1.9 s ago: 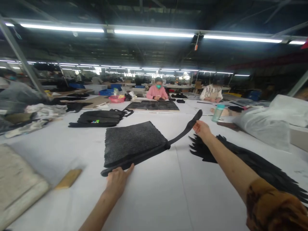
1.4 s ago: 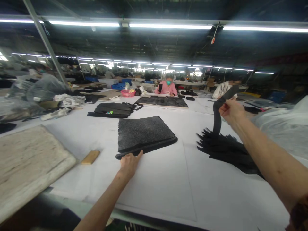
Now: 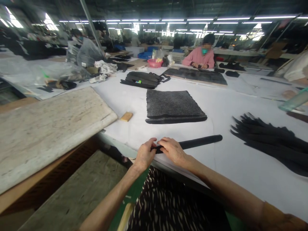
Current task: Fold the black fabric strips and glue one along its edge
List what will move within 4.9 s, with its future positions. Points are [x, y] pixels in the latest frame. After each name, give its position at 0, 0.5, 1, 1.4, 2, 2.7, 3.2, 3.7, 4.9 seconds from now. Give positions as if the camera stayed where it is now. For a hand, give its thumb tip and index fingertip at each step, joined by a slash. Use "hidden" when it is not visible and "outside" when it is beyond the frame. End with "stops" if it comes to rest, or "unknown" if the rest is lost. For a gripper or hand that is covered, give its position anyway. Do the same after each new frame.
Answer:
black fabric strip: [187, 144] [185, 145] [185, 146] [185, 146] [186, 148] [182, 147] [181, 151] [176, 153] [159, 165]
left hand: [154, 150]/[158, 140] [149, 148]/[153, 149] [149, 151]/[153, 153] [150, 156]/[152, 158] [140, 156]/[151, 152] [144, 153]/[142, 165] [141, 157]/[141, 166] [140, 162]/[139, 170] [135, 176]/[133, 181]
right hand: [163, 147]/[158, 147] [159, 147]/[159, 150] [159, 150]/[159, 154] [161, 151]/[161, 156] [163, 154]/[159, 154] [153, 159]/[152, 159] [162, 158]/[163, 160] [168, 156]/[166, 160] [160, 163]/[162, 167]

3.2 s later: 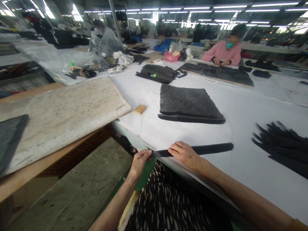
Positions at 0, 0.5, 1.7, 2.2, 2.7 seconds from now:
black fabric strip: [193, 151] [187, 152] [167, 160] [168, 161] [169, 162]
left hand: [151, 150]/[150, 159] [149, 154]/[147, 161] [142, 166]/[140, 170] [158, 161]/[158, 163] [166, 161]/[163, 167]
right hand: [172, 155]/[173, 156] [178, 154]/[176, 157] [170, 159]/[171, 163] [171, 159]/[173, 163] [191, 150]/[187, 153]

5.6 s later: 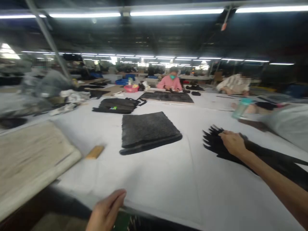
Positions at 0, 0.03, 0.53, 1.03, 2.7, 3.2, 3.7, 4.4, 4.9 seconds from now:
black fabric strip: [152, 146] [152, 146] [152, 146] [149, 148] [193, 122] [197, 115] [203, 104] [159, 181] [162, 175]
left hand: [128, 195]/[128, 198] [128, 195]/[128, 198] [129, 172]/[132, 175] [130, 168]/[136, 166] unknown
right hand: [222, 138]/[218, 140] [212, 138]/[208, 140] [137, 157]/[134, 159] [135, 153]/[136, 155] [212, 103]/[210, 105] unknown

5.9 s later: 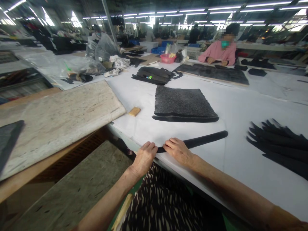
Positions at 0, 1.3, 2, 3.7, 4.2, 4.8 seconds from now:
black fabric strip: [192, 143] [184, 146] [184, 147] [166, 160] [157, 164] [155, 166]
left hand: [154, 151]/[156, 154] [139, 153]/[144, 154] [150, 156]/[149, 164] [138, 171]/[137, 177] [135, 175]/[134, 178] [156, 162]/[155, 166]
right hand: [167, 148]/[166, 150] [159, 158]/[155, 155] [163, 154]/[163, 156] [179, 150]/[177, 154] [163, 158]/[165, 162] [163, 158]/[166, 162]

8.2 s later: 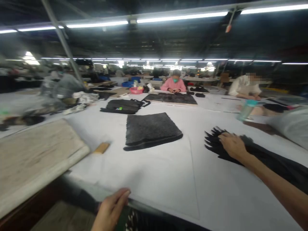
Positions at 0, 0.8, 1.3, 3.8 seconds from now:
black fabric strip: [154, 144] [154, 144] [154, 145] [192, 120]
left hand: [130, 191]/[129, 202] [133, 169]/[135, 173] [136, 160]/[139, 160] [133, 160]/[139, 149]
right hand: [221, 141]/[218, 143] [141, 151]/[137, 152] [140, 145]/[139, 150] [195, 122]/[195, 123]

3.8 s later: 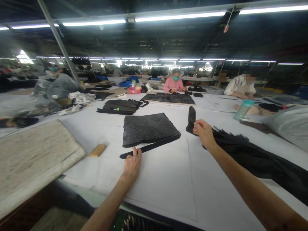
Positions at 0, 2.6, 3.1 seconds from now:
black fabric strip: [191, 121] [158, 186] [170, 178]
left hand: [130, 162]/[137, 151] [131, 204]/[133, 204] [126, 199]/[130, 199]
right hand: [194, 123]/[194, 124] [136, 195]/[129, 198] [143, 189]/[142, 195]

